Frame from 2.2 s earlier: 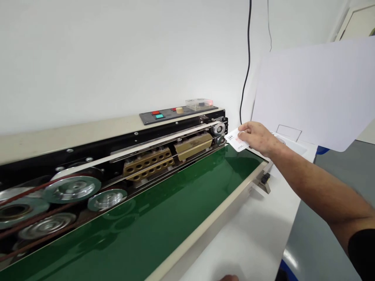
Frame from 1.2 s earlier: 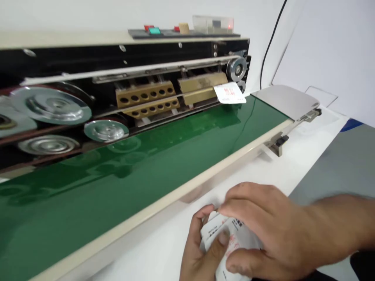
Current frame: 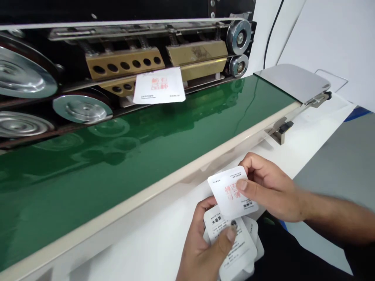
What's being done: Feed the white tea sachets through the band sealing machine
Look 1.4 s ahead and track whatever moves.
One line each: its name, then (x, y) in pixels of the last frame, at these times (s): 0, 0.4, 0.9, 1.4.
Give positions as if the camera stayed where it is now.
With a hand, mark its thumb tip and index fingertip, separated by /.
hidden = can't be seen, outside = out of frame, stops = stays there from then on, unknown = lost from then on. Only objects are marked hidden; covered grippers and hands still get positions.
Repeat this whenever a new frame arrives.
white tea sachet: (233, 193) (219, 209) (253, 196) (236, 218)
right hand: (234, 188)/(243, 184) (229, 217)/(228, 201) (267, 197)/(260, 206) (256, 210)/(228, 203)

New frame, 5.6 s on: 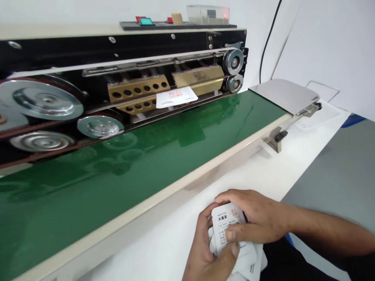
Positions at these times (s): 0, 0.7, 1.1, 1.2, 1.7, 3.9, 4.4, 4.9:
white tea sachet: (229, 226) (221, 213) (228, 210) (228, 209) (243, 196) (262, 77) (242, 80) (235, 90)
stack of white tea sachets: (236, 246) (221, 247) (224, 243) (224, 243) (227, 240) hidden hidden (227, 237)
left hand: (235, 229)/(217, 203) (222, 220)/(212, 205) (226, 220)/(212, 207) (226, 220)/(212, 207) (228, 218)/(215, 207) unknown
right hand: (226, 242)/(214, 206) (225, 206)/(228, 186) (234, 197)/(236, 180) (237, 193)/(238, 178) (241, 192)/(243, 180) (254, 86)/(263, 78) (232, 83)/(243, 76) (247, 213)/(245, 173)

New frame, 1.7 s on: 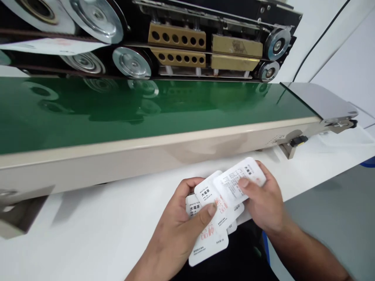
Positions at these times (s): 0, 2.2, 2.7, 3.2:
white tea sachet: (240, 182) (300, 73) (278, 69) (273, 65)
right hand: (239, 179)/(245, 169) (287, 81)/(300, 77) (266, 69)/(279, 68) (242, 196)/(251, 157)

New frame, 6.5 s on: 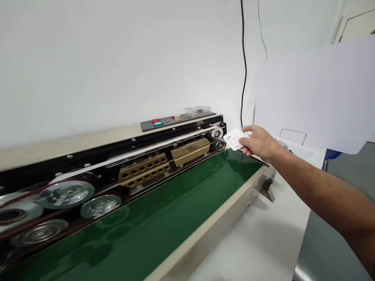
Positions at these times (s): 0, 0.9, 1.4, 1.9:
white tea sachet: (236, 139) (214, 158) stops
right hand: (239, 143)/(241, 130) outside/(220, 259) outside outside

